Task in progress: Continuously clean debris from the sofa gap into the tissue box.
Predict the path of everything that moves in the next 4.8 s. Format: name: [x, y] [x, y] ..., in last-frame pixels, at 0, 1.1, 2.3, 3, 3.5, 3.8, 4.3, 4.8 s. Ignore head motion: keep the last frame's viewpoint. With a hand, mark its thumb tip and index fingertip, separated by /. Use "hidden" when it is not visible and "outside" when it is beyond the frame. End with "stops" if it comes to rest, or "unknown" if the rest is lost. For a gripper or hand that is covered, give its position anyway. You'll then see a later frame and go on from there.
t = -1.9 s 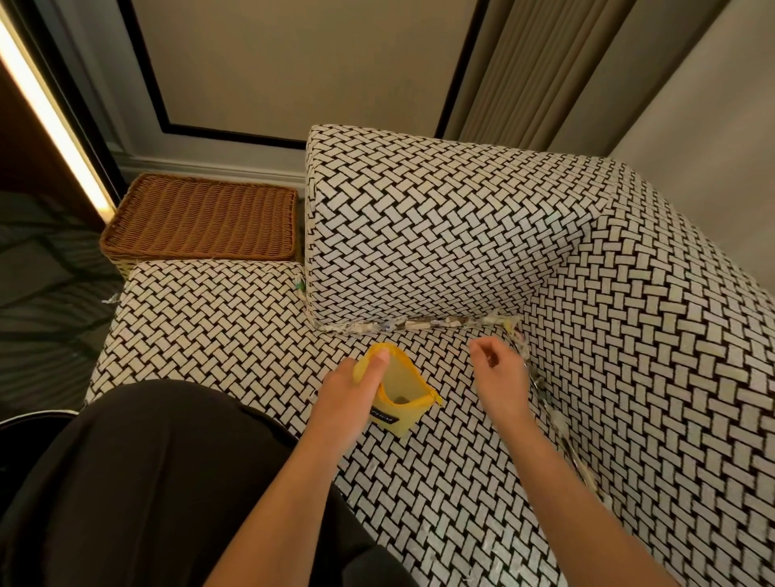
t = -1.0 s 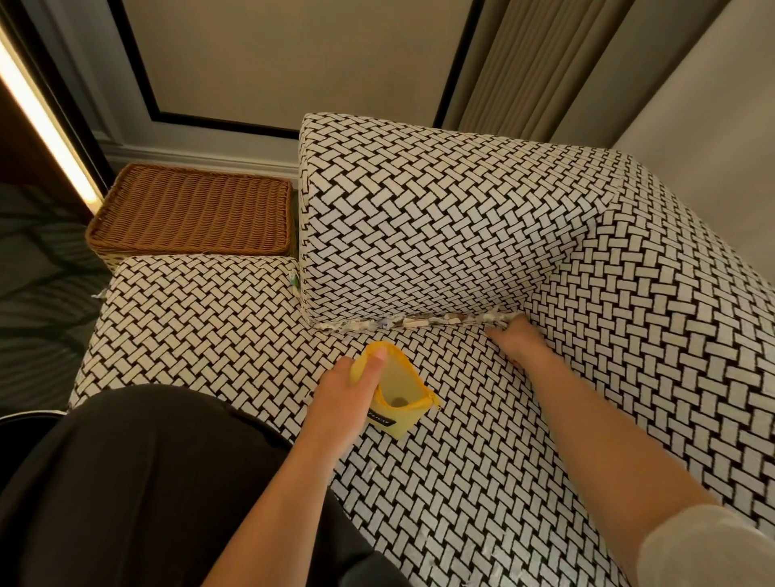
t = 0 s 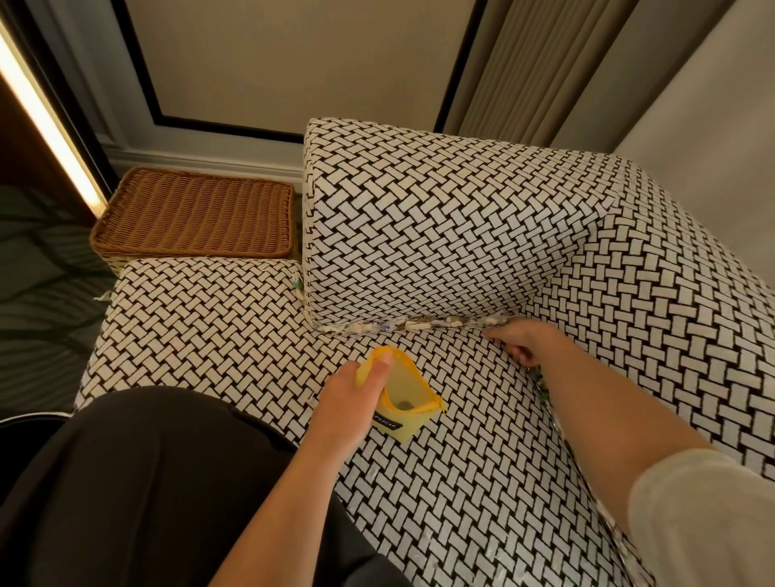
yellow zip pouch: [401, 393] [417, 411] [435, 426] stops
left hand: [386, 350]/[384, 378] [398, 364]/[395, 388] [415, 387]/[409, 399] [417, 387]/[408, 398] [416, 389]/[411, 403] [417, 389]/[410, 403] [415, 387]/[402, 389] [418, 390]/[411, 404]
right hand: [481, 334]/[497, 347] [497, 367]/[486, 375] [505, 355]/[507, 361] [474, 380]/[472, 408] [496, 388]/[485, 375] [516, 382]/[528, 367] [513, 374]/[510, 373] [513, 377]/[511, 378]

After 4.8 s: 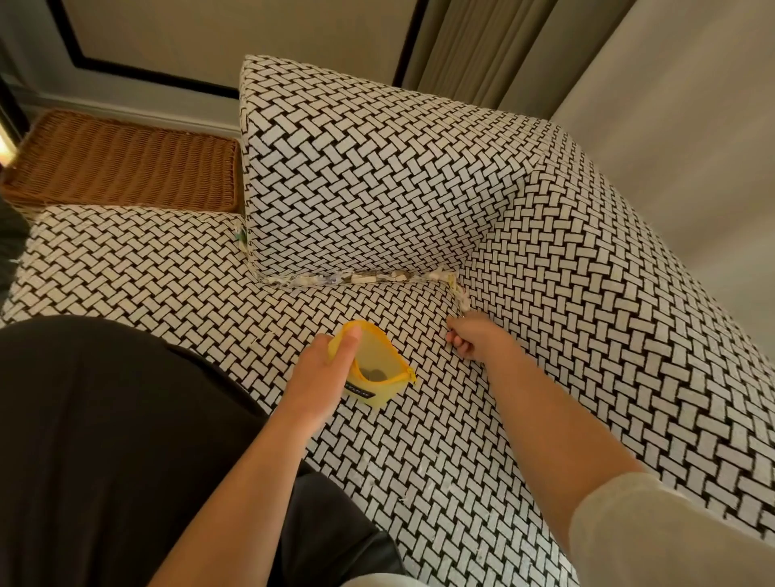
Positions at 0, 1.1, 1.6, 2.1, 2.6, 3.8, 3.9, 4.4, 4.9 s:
left hand: [354, 325]/[352, 344] [356, 330]/[348, 345] [356, 331]/[346, 347] [355, 331]/[349, 344] [356, 330]/[350, 345] [362, 343]/[351, 355] stops
right hand: [451, 325]/[449, 326] [434, 326]/[430, 348] [460, 354]/[470, 340] [461, 346]/[472, 333] [461, 338]/[462, 341] [468, 362]/[475, 349] [467, 362]/[472, 352] [464, 369]/[472, 361] [472, 363]/[472, 357]

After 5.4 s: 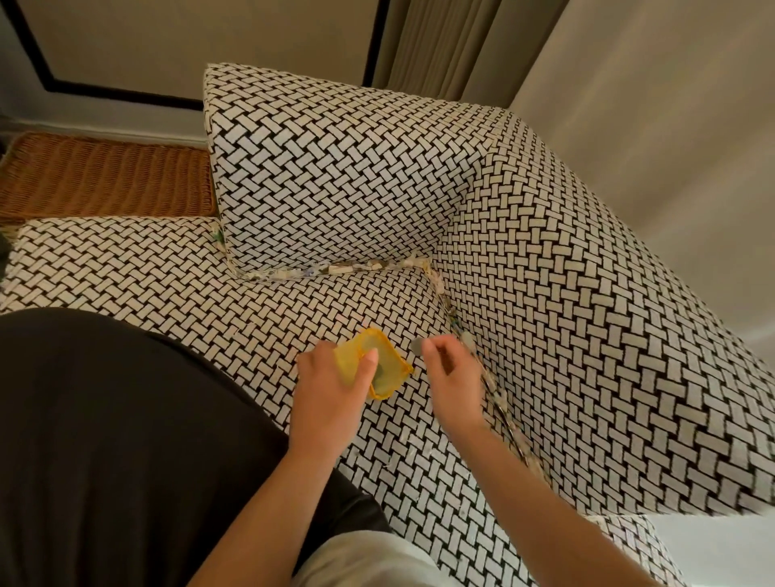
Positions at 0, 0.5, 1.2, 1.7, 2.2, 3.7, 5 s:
left hand: [369, 347]/[337, 339] [358, 348]/[352, 359] [361, 353]/[355, 368] [348, 348]/[350, 366] [343, 346]/[346, 357] [351, 348]/[351, 356] [342, 350]/[346, 357]
right hand: [422, 342]/[412, 345] [457, 345]/[461, 332] [458, 341]/[460, 346] [452, 336]/[446, 347] [419, 340]/[406, 329] [474, 334]/[475, 344] [485, 377]/[488, 372]

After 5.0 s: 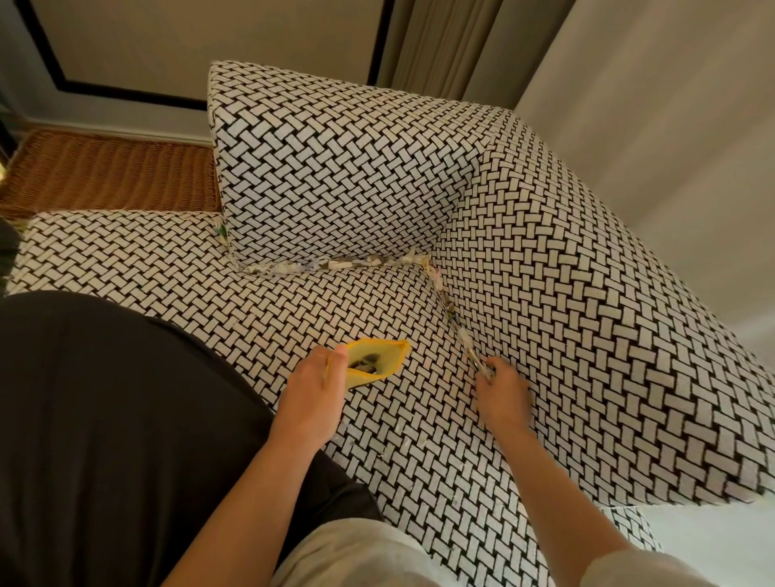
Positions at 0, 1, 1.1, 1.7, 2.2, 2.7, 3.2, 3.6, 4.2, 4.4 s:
yellow zip pouch: [372, 361] [367, 361] [368, 362] [381, 358] [380, 378] [377, 393] [378, 394] [384, 404] [399, 423] [396, 428]
silver coin: hidden hidden hidden hidden hidden hidden hidden hidden [454, 400] [405, 413]
left hand: [338, 340]/[343, 348] [346, 341]/[349, 349] [346, 341]/[349, 350] [344, 342]/[346, 361] [375, 357]/[347, 362] [376, 377]/[351, 381] [366, 372]/[359, 393] [373, 385]/[371, 414] [390, 408]/[387, 434] [390, 414]/[392, 442]
right hand: [481, 371]/[484, 366] [410, 331]/[401, 336] [394, 337]/[384, 339] [484, 378]/[488, 379] [486, 372]/[487, 372] [419, 370]/[414, 382] [424, 379]/[418, 385] [498, 406]/[502, 403] [456, 403]/[453, 407] [415, 415]/[407, 418]

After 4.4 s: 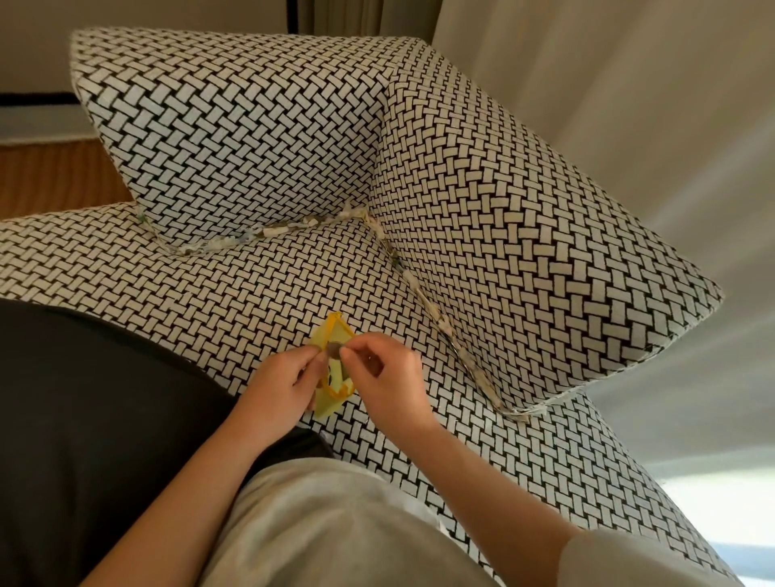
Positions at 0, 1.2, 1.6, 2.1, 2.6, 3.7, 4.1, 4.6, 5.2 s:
left hand: [325, 354]/[330, 379] [320, 342]/[318, 366] [318, 344]/[314, 374] [317, 346]/[311, 378] stops
right hand: [343, 349]/[338, 354] [361, 325]/[356, 326] [422, 345]/[418, 340] [461, 353]/[459, 350] [457, 341]/[459, 342] [458, 367]/[458, 362] [472, 373]/[470, 365] [437, 340]/[435, 357] [352, 361]/[354, 358]

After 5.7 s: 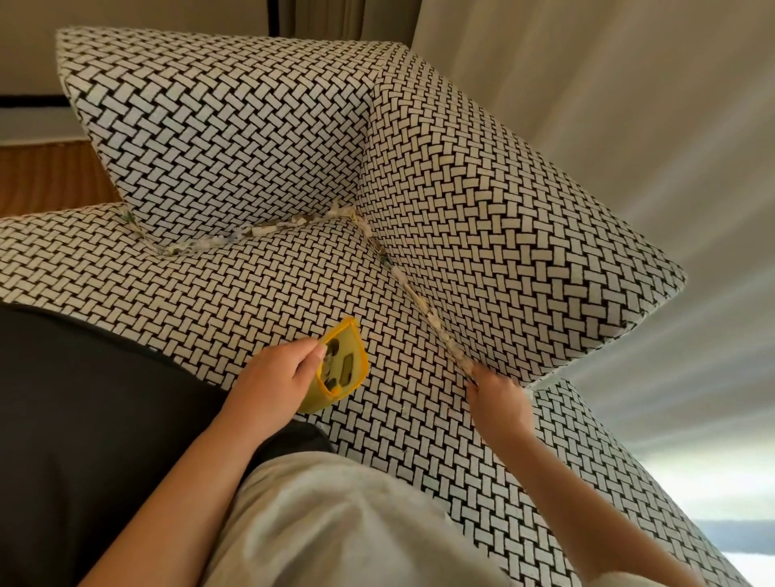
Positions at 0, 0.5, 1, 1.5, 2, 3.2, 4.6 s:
yellow zip pouch: [337, 366] [337, 367] [337, 370] [335, 370] [393, 392] [404, 402] [389, 401]
left hand: [323, 346]/[325, 367] [323, 349]/[314, 377] [323, 350]/[318, 379] [324, 350]/[318, 378] [381, 365]/[372, 395] [395, 376]/[378, 405] [379, 373]/[359, 408]
right hand: [472, 380]/[471, 370] [474, 380]/[473, 366] [473, 375]/[472, 352] [470, 370]/[470, 364] [430, 366]/[426, 378] [484, 394]/[479, 393] [497, 409]/[494, 410]

